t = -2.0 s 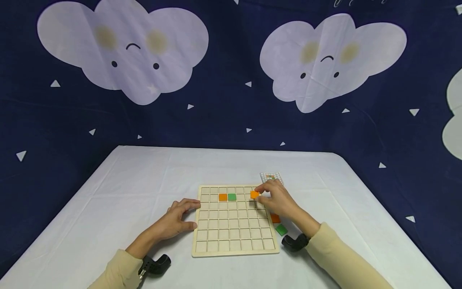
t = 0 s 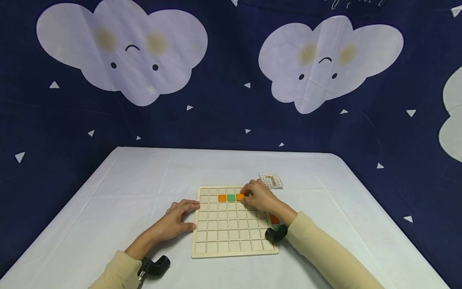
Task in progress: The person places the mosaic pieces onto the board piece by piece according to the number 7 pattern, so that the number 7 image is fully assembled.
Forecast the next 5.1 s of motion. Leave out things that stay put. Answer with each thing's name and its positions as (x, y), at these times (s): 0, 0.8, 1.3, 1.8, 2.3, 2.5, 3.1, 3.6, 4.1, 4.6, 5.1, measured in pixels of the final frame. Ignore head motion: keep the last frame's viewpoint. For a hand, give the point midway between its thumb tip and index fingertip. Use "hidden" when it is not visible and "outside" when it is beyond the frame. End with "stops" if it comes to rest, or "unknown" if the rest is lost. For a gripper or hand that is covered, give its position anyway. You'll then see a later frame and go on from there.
right hand: (242, 198) (240, 199) (241, 199) (248, 194) (257, 197) (261, 200) (270, 213) (275, 222) (278, 230) (282, 234) (285, 234)

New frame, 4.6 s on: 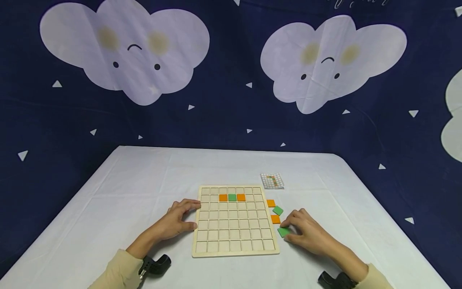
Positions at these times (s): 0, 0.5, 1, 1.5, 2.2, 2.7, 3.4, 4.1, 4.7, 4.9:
green square tile: (284, 232) (286, 233) (285, 232) (283, 227) (271, 214) (263, 208) (250, 204) (246, 202) (243, 203) (242, 204)
right hand: (283, 234) (286, 234) (286, 234) (283, 228) (271, 216) (263, 209) (251, 205) (245, 203) stops

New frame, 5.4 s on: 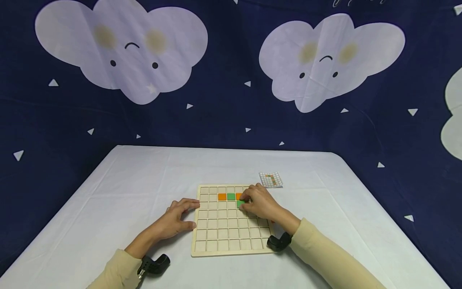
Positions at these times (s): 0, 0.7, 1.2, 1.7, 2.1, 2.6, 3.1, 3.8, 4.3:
right hand: (241, 205) (242, 201) (248, 198) (258, 202) (265, 207) (271, 214) (273, 218) (278, 222) (281, 223)

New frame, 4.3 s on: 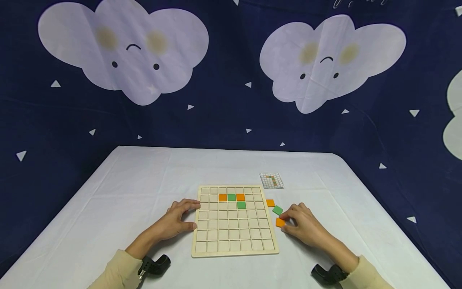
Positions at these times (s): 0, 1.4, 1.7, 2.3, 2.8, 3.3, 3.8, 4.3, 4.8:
orange square tile: (281, 222) (271, 217) (264, 217) (254, 213) (247, 212) (244, 212) stops
right hand: (282, 224) (272, 219) (265, 217) (255, 214) (248, 212) (244, 214) stops

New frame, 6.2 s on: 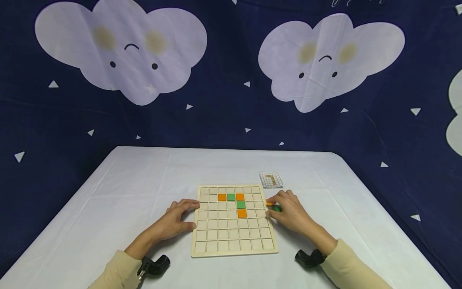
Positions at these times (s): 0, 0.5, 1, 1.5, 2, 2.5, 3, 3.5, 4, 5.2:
green square tile: (277, 209) (277, 209) (278, 209) (278, 209) (279, 209) (278, 208) (272, 210) (262, 214) (254, 218) (243, 220)
right hand: (268, 208) (274, 210) (278, 210) (283, 211) (283, 211) (283, 210) (276, 212) (266, 217) (259, 220) (247, 223)

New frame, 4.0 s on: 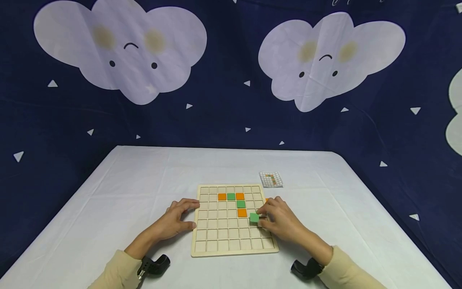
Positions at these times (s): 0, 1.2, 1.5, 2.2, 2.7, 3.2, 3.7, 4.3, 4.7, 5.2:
green square tile: (254, 218) (243, 220) stops
right hand: (259, 219) (247, 222) (247, 223) (247, 223) (253, 216) (260, 210) (265, 206) (269, 203) stops

